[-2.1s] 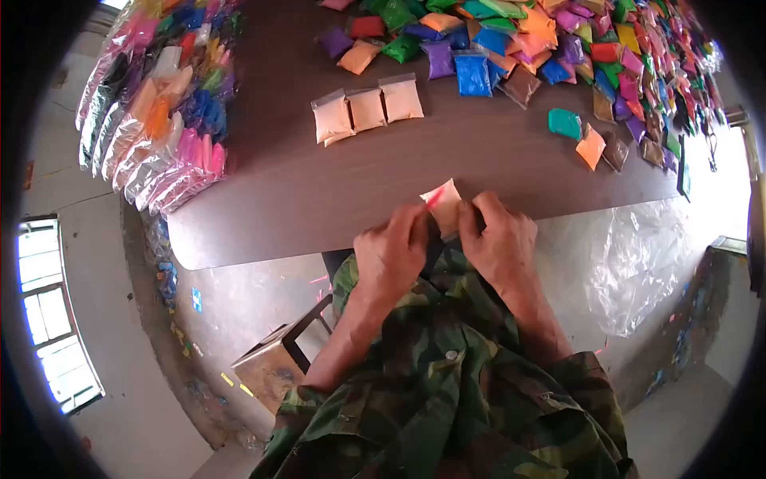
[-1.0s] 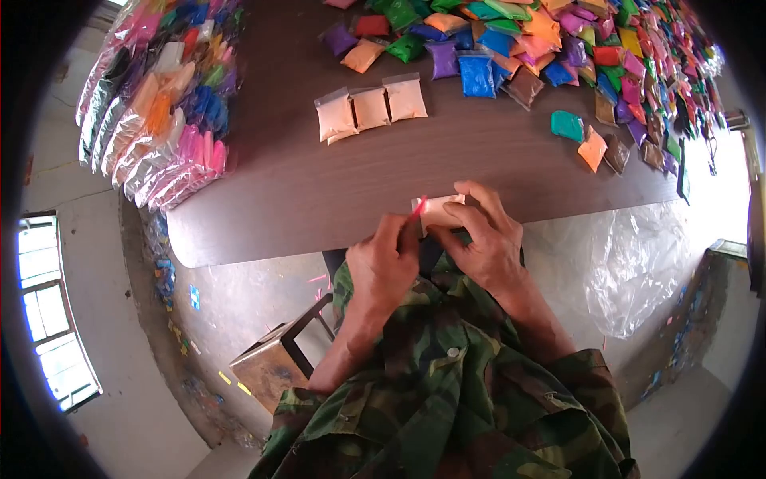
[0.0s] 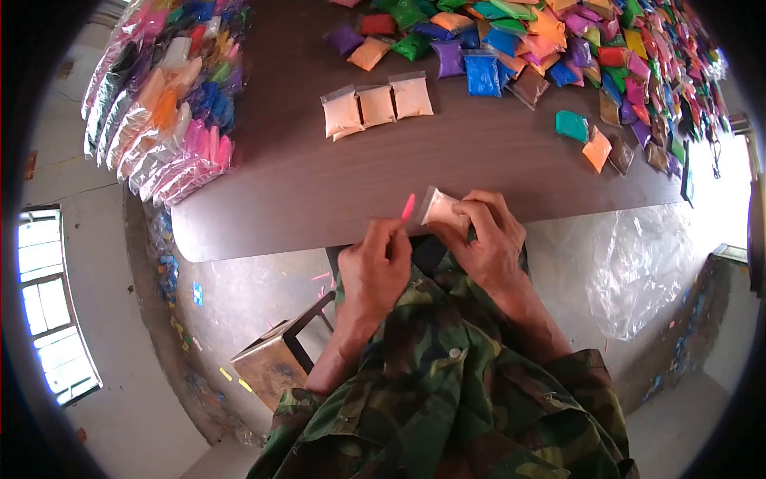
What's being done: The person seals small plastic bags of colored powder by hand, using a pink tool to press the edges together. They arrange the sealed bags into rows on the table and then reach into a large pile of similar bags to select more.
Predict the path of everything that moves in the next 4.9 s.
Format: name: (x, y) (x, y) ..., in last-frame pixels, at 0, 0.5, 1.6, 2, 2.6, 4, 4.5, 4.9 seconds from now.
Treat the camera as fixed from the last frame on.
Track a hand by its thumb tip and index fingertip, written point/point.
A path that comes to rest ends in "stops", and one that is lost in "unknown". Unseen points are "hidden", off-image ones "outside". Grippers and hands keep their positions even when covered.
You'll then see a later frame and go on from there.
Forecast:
pink plastic knife tool: (401, 222) (320, 198) (272, 177) (270, 176) (271, 176) (272, 174) (277, 179) (305, 203)
small peach powder bag: (445, 212) (447, 214) (380, 101) stops
small peach powder bag: hidden hidden outside outside outside outside (469, 131) (472, 183)
left hand: (398, 229)/(397, 225) (318, 201)/(316, 198) (273, 177)/(272, 178) (272, 178)/(270, 177) (272, 177)/(271, 179) (271, 177)/(273, 179) (278, 180)/(277, 180) (306, 205)/(298, 202)
right hand: (434, 223)/(461, 210) (448, 234)/(454, 205) (385, 99)/(392, 98) (380, 100)/(392, 102) (379, 106)/(396, 102) outside (486, 125)/(468, 115) (471, 188)/(464, 167)

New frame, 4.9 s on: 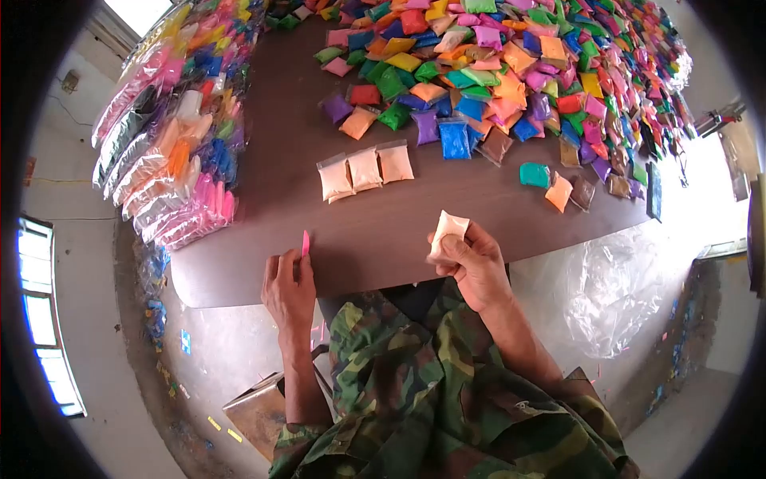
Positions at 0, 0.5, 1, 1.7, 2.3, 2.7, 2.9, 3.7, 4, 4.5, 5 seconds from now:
small peach powder bag: (448, 236) (434, 259) (420, 272) (416, 266) (408, 268) (408, 265) (410, 266) (407, 256) (408, 257) (408, 264) (411, 245)
left hand: (305, 259)/(298, 256) (421, 276)/(419, 266) (407, 284)/(402, 274) (407, 274)/(403, 268) (404, 275)/(399, 273) (401, 274)/(396, 277) (402, 267)/(399, 271) (397, 266)/(397, 269) (403, 264)/(399, 264) (391, 260)/(393, 258) (414, 265)/(408, 263)
right hand: (447, 240)/(441, 222) (434, 267)/(428, 246) (422, 274)/(417, 261) (418, 266)/(417, 260) (414, 267)/(412, 263) (412, 269)/(407, 262) (412, 272)/(409, 267) (413, 262)/(409, 261) (413, 263)/(411, 260) (410, 262)/(409, 262) (421, 251)/(412, 244)

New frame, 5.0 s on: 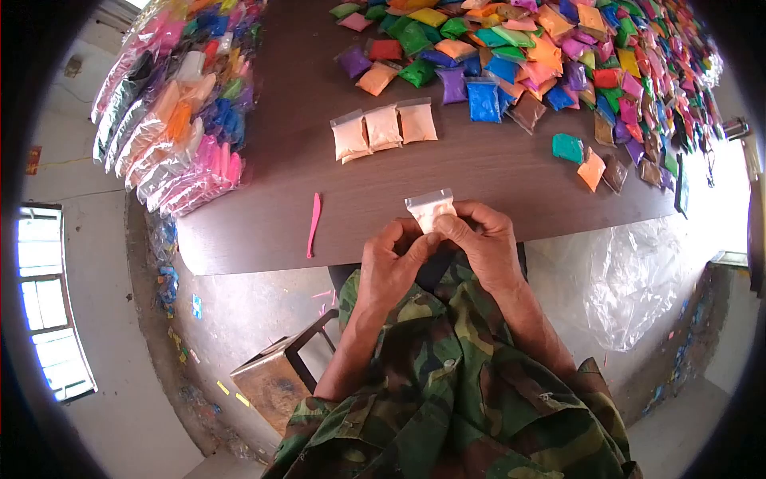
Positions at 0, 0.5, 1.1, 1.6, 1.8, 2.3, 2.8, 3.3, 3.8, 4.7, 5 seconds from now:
small peach powder bag: (432, 213) (425, 215) (424, 227) (421, 232) (424, 233) (428, 234) (426, 230) (423, 229) (425, 232) (430, 218) (428, 219)
left hand: (435, 236)/(427, 233) (423, 226)/(420, 225) (416, 228)/(416, 225) (413, 225)/(413, 229) (413, 228)/(413, 233) (416, 229)/(414, 225) (423, 238)/(419, 234) (415, 233)/(413, 234) (415, 230)/(414, 222) (424, 232)/(419, 224) (420, 228)/(415, 228)
right hand: (443, 221)/(434, 213) (434, 231)/(428, 213) (432, 231)/(428, 225) (426, 234)/(424, 228) (429, 228)/(427, 222) (432, 229)/(431, 222) (437, 224)/(435, 216) (435, 229)/(430, 218) (434, 226)/(431, 218) (438, 230)/(431, 210) (436, 231)/(431, 211)

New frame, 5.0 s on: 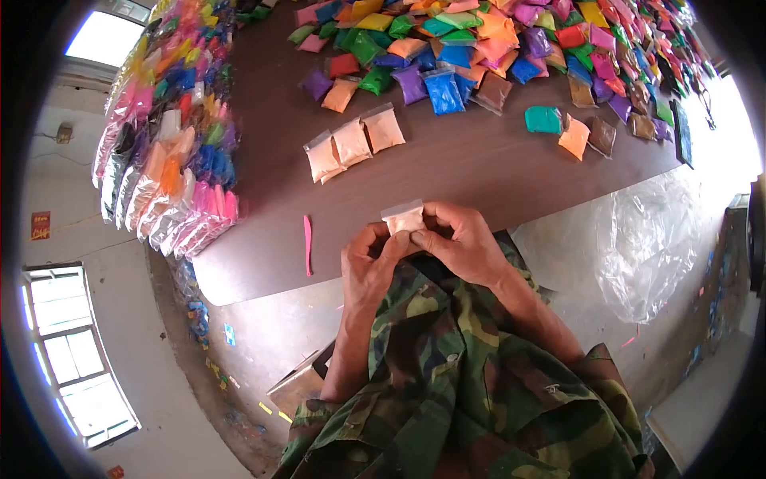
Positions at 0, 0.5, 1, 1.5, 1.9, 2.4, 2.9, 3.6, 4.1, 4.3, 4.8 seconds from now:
small peach powder bag: (406, 223) (406, 231) (403, 234) (372, 229) (348, 230) (391, 227) (413, 233) (411, 227) (427, 201) (427, 211) (421, 212)
left hand: (400, 233)/(399, 233) (398, 237)/(400, 232) (393, 235)/(397, 232) (369, 231)/(374, 223) (338, 229)/(347, 226) (387, 230)/(386, 228) (410, 226)/(408, 223) (400, 224)/(398, 223) (350, 225)/(350, 222) (319, 235)/(316, 232) (296, 230)/(292, 228)
right hand: (412, 234)/(406, 215) (412, 233)/(409, 224) (411, 232)/(408, 227) (394, 222)/(389, 217) (365, 233)/(365, 225) (402, 234)/(402, 233) (424, 239)/(425, 233) (421, 228)/(421, 225) (434, 205)/(443, 183) (451, 209)/(455, 191) (416, 185)/(401, 149)

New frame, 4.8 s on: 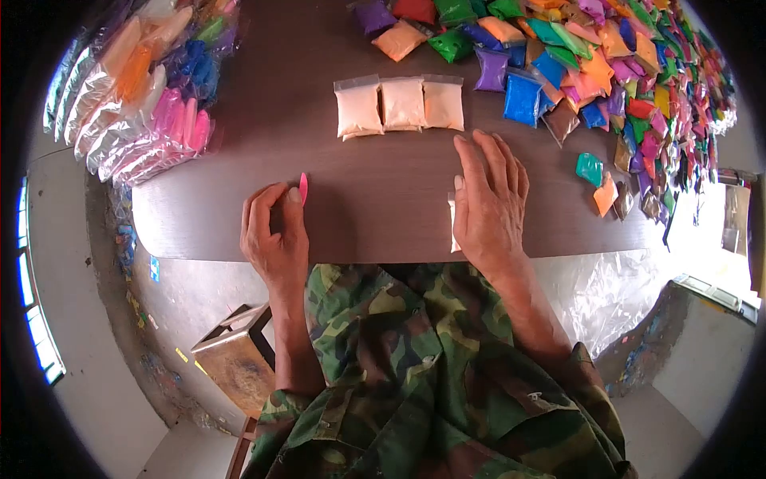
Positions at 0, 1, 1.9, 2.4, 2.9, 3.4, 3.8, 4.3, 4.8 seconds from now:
pink plastic knife tool: (299, 211) (296, 212) (299, 215) (311, 222) (416, 215) (444, 202) (451, 194) (410, 204) (439, 216)
left hand: (290, 191)/(283, 186) (297, 188)/(290, 183) (303, 211)/(295, 209) (319, 220)/(312, 219) (426, 216)/(426, 209) (454, 204)/(455, 201) (461, 196)/(461, 193) (423, 200)/(421, 196) (447, 211)/(446, 208)
right hand: (461, 184)/(464, 139) (456, 197)/(456, 164) (460, 250)/(468, 227) (459, 249)/(467, 230) (458, 258)/(464, 235) (458, 256)/(463, 235) (458, 257)/(465, 237) (462, 258)/(464, 238) (465, 252)/(476, 244)

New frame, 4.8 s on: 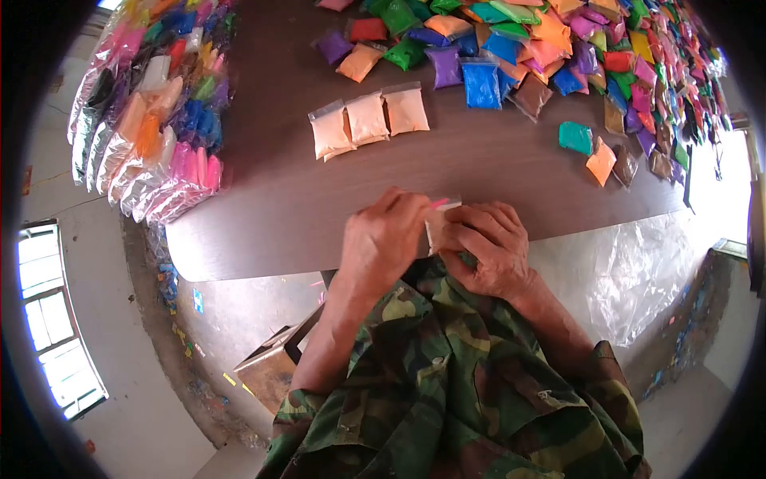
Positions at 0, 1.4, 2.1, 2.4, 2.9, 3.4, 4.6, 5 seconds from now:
pink plastic knife tool: (416, 213) (409, 228) (404, 240) (388, 231) (395, 237) (392, 233) (393, 238) (392, 240)
small peach powder bag: (445, 228) (441, 213) (435, 214) (432, 216) stops
left hand: (420, 207)/(419, 204) (412, 222)/(410, 221) (405, 235)/(405, 231) (388, 228)/(388, 225) (396, 234)/(394, 230) (394, 228)/(393, 224) (395, 235)/(395, 231) (400, 236)/(397, 233)
right hand: (448, 244)/(452, 234) (446, 239)/(447, 219) (442, 235)/(447, 216) (442, 232)/(445, 211) (441, 233)/(450, 215) (441, 233)/(443, 212) (439, 228)/(441, 212) (441, 226)/(442, 214)

